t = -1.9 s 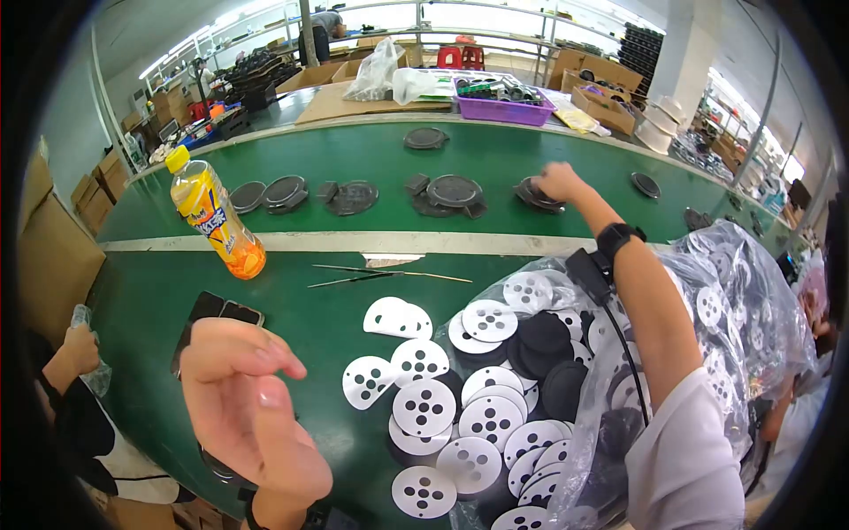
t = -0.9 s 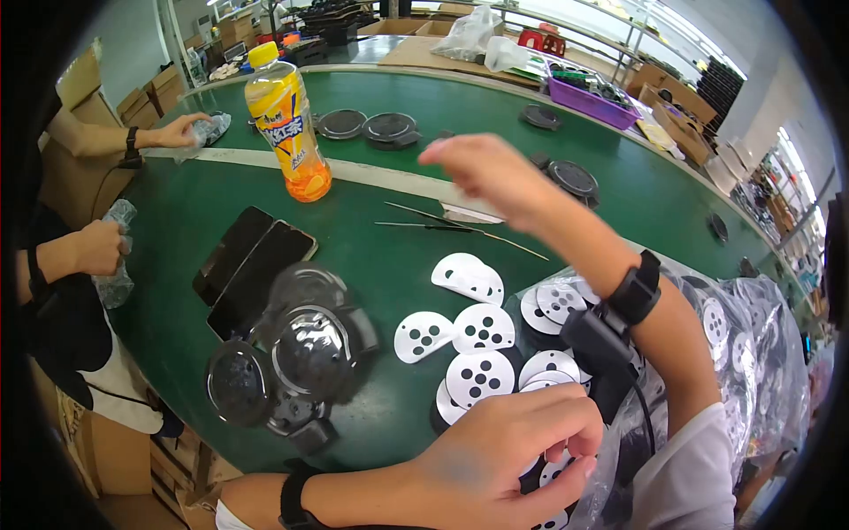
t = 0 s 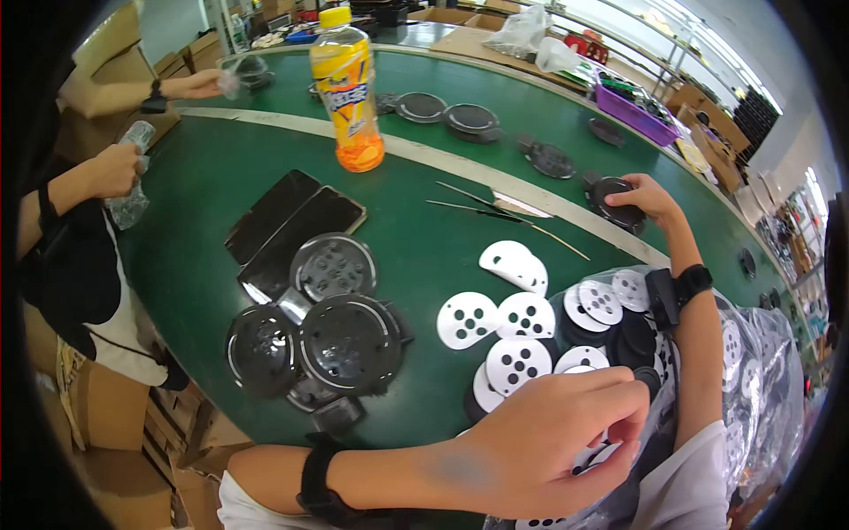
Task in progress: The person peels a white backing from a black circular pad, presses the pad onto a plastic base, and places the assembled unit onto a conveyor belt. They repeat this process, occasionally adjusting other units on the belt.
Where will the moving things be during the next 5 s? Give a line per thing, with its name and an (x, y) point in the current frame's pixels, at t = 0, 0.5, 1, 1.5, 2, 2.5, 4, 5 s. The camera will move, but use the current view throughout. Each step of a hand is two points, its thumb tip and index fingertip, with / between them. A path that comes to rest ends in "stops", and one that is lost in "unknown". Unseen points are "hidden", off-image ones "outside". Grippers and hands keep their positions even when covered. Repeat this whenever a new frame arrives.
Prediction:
smoky translucent plastic base: (421, 106) (421, 106) (421, 106) (421, 106) (421, 106) (421, 106) (514, 148) (447, 163)
smoky translucent plastic base: hidden (405, 104) (405, 104) (405, 104) (405, 104) (405, 104) (405, 104) (416, 145)
stack of smoky plastic bases: (614, 201) (527, 180) (353, 326) stops
smoky translucent plastic base: (549, 160) (570, 171) (580, 176) (575, 148) (429, 239) stops
smoky translucent plastic base: (471, 121) (471, 121) (471, 121) (471, 121) (527, 134) (551, 164) (335, 289) (335, 289)
left hand: (628, 450)/(620, 441) (626, 458)/(615, 449) (631, 458)/(626, 448) (630, 462)/(629, 452) (629, 462)/(626, 455) (630, 471)/(624, 464) (627, 463)/(626, 450) (633, 489)/(620, 482)
right hand: (609, 200)/(613, 192) (542, 172)/(519, 155) (560, 149)/(573, 130) (572, 144)/(569, 138) (515, 134)/(533, 124) (558, 166)/(580, 172) (517, 127)/(531, 128) (447, 151)/(473, 158)

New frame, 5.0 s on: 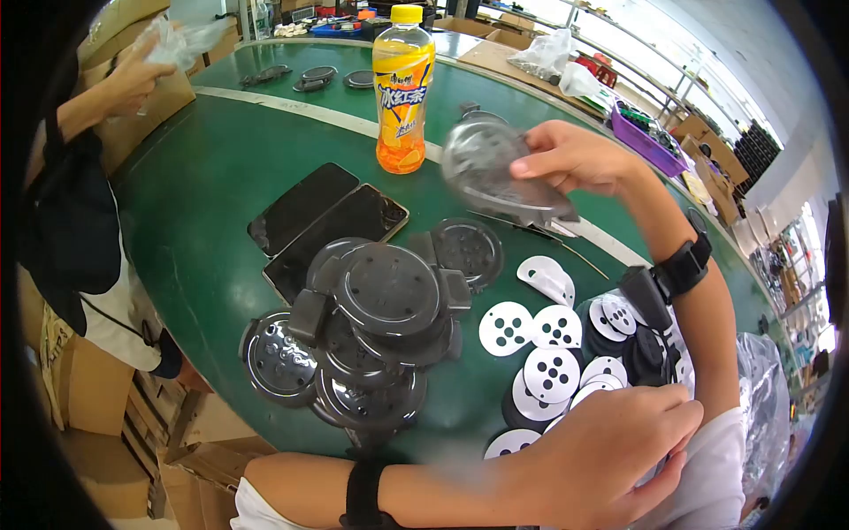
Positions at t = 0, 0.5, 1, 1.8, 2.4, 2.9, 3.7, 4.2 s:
smoky translucent plastic base: (511, 179) (470, 293) stops
smoky translucent plastic base: (480, 156) (385, 249) (370, 228) (424, 226) stops
black round adhesive pad: (552, 374) (552, 374) (552, 374) (552, 374) (554, 372) (557, 371) (546, 390) (550, 417)
white perforated backing paper: (552, 374) (552, 374) (552, 374) (552, 374) (554, 372) (557, 371) (546, 390) (550, 417)
left hand: (677, 464)/(667, 459) (670, 448)/(663, 441) (641, 524)/(628, 516) (645, 523)/(636, 509) (640, 357)/(638, 365) (566, 382)/(582, 355) (567, 412)/(582, 357) (573, 432)/(584, 386)
right hand: (514, 168)/(527, 176) (427, 223)/(433, 188) (328, 222)/(344, 212) (334, 230)/(359, 200) (654, 228)/(647, 234) (626, 376)/(620, 370) (608, 404)/(618, 392) (644, 419)/(653, 408)

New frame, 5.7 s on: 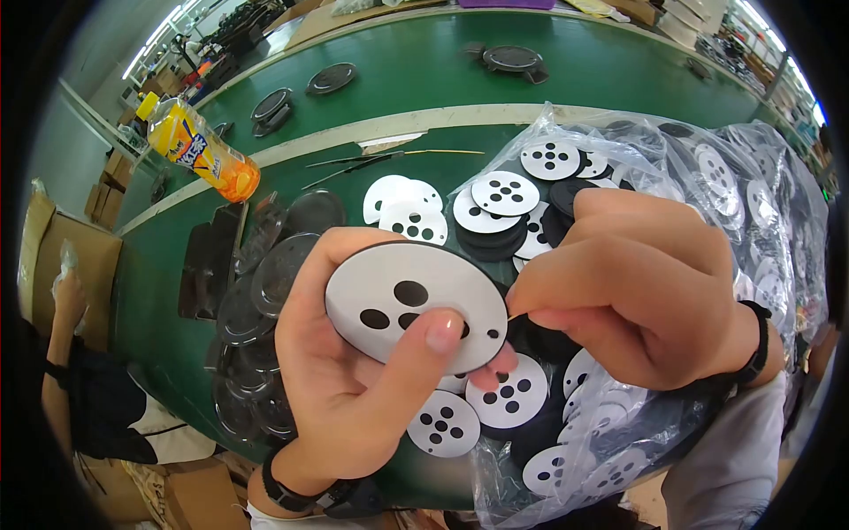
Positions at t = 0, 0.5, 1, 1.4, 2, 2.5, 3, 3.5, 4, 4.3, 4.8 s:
smoky translucent plastic base: (281, 273) (281, 273) (281, 273) (281, 273) (281, 273) (281, 273) (281, 273) (299, 268) (314, 250) (397, 276) (446, 278)
black round adhesive pad: (415, 307) (437, 312) (477, 303) (472, 279) (227, 199) (241, 224) (352, 322) (457, 246) (491, 267) (535, 262) (615, 157)
white perforated backing paper: (415, 307) (436, 312) (470, 315) (470, 298) (496, 402) (400, 277) (400, 277) (400, 277) (400, 277) hidden hidden
wooden toothpick: (515, 315) (548, 282) (541, 305) (583, 341) hidden hidden (463, 266) (552, 222) (603, 196) (622, 186) hidden
left hand: (452, 299)/(419, 253) (474, 323)/(433, 282) (439, 322)/(493, 309) (439, 334)/(494, 293) (160, 219)/(208, 176) (154, 236)/(229, 214) (343, 231)/(407, 280) (329, 289)/(275, 247) (350, 294)/(299, 184) (450, 359)/(401, 159) (395, 307)/(399, 154)
right hand: (537, 304)/(534, 292) (529, 296)/(538, 243) (522, 315)/(561, 325) (530, 319)/(549, 282) (522, 395)/(516, 423) (414, 139)/(378, 174) (424, 431)/(371, 303) (518, 226)/(461, 210) (575, 244)/(469, 226) (635, 236)/(489, 220) (729, 121)/(497, 102)

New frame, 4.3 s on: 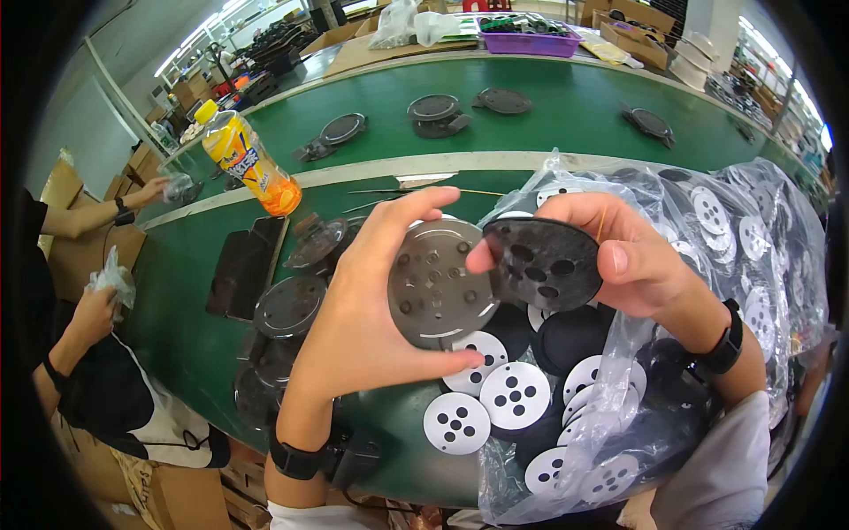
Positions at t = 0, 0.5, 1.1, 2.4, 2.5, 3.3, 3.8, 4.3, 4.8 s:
smoky translucent plastic base: (442, 284) (479, 287) (420, 277) (430, 321) (429, 322) (438, 324) (455, 325) (489, 306) (514, 327)
black round adhesive pad: (543, 264) (586, 206) (540, 254) (419, 300) (423, 301) (450, 315) (460, 323) (498, 315) (521, 335)
left hand: (475, 353)/(452, 197) (440, 305)/(449, 193) (328, 221)/(427, 171) (361, 247)/(471, 227) (359, 244)/(473, 232) (368, 251)/(481, 230) (316, 274)/(486, 235) (513, 357)/(520, 256) (514, 379)/(537, 289)
right hand: (605, 252)/(514, 245) (670, 177)/(523, 162) (609, 220)/(502, 228) (548, 335)/(483, 288) (536, 355)/(486, 293) (513, 371)/(488, 298) (514, 372)/(488, 304) (527, 331)/(514, 253) (548, 303)/(547, 273)

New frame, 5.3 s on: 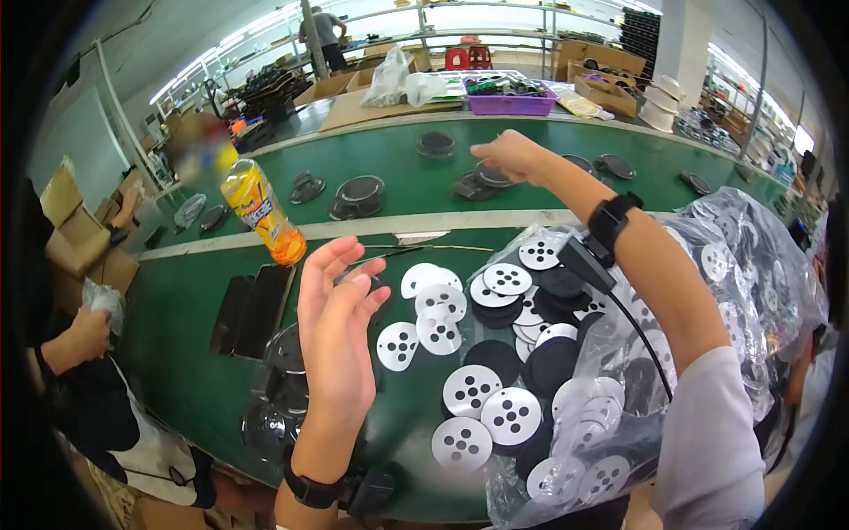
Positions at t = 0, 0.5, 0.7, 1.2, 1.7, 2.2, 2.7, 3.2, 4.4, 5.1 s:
smoky translucent plastic base: (435, 143) (435, 143) (435, 143) (435, 143) (438, 108) (443, 126) (476, 141) stops
smoky translucent plastic base: (331, 286) (325, 284) (351, 295) (350, 301) (357, 264) (358, 274) (361, 266) (378, 340) (494, 415) (494, 421)
black round adhesive pad: (435, 142) (435, 142) (435, 142) (435, 142) (438, 107) (444, 125) (476, 140) stops
black round adhesive pad: (511, 415) (511, 415) (511, 415) (511, 415) (511, 415) (511, 415) (511, 415) (506, 412) (490, 352) (485, 358)
white perforated backing paper: (511, 415) (511, 415) (511, 415) (511, 415) (511, 415) (511, 415) (511, 415) (506, 412) (490, 352) (485, 358)
left hand: (355, 274)/(350, 240) (357, 309)/(336, 279) (361, 316)/(344, 288) (367, 314)/(348, 285) (366, 289)/(355, 262) (373, 303)/(352, 262) (338, 266)/(304, 226) (349, 283)/(381, 278) (481, 348)/(503, 362) (478, 349)/(498, 357)
right hand: (473, 145)/(485, 160) (506, 304)/(496, 323) (506, 275)/(497, 290) (498, 197)/(502, 217) (454, 114)/(450, 114) (457, 129)/(464, 140) (484, 76)/(486, 99) (515, 395)/(525, 370) (566, 309)/(556, 315) (574, 326)/(552, 321)

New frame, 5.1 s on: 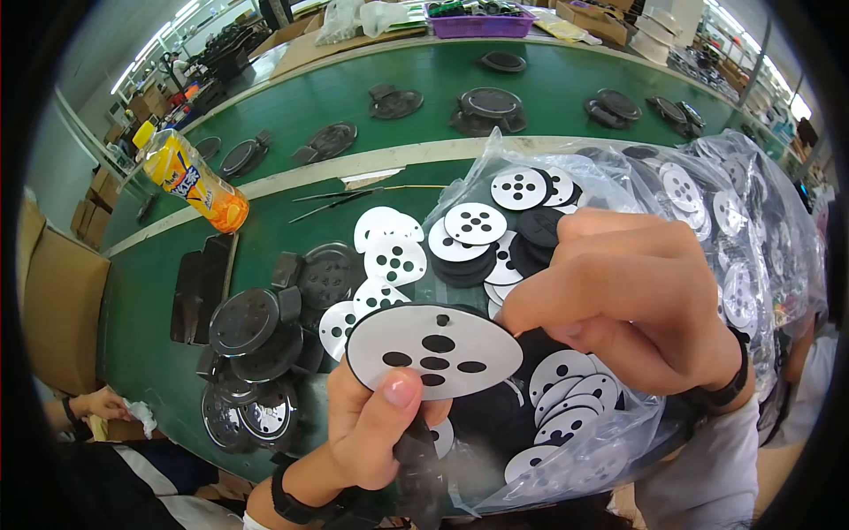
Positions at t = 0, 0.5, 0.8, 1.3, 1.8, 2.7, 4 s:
smoky translucent plastic base: (431, 470) (443, 451) (454, 454) (472, 471) (470, 472) (398, 493) (394, 478)
black round adhesive pad: (434, 351) (426, 334) (435, 345) (464, 351) (442, 355) (457, 316) (423, 352)
white perforated backing paper: (434, 351) (426, 334) (435, 347) (464, 354) (444, 359) (465, 378) hidden
wooden toothpick: (522, 316) (522, 312) (515, 319) (521, 347) (528, 378) hidden hidden
left hand: (400, 367)/(453, 349) (395, 346)/(424, 375) (418, 360)/(441, 376) (465, 396)/(474, 369) (441, 390)/(468, 367) (401, 336)/(459, 402) (390, 371)/(445, 346)
right hand: (561, 325)/(524, 322) (512, 324)/(520, 299) (493, 339)/(536, 307) (501, 320)/(531, 306) (506, 336)/(508, 289) (508, 395)/(506, 372) (502, 443)/(430, 357)

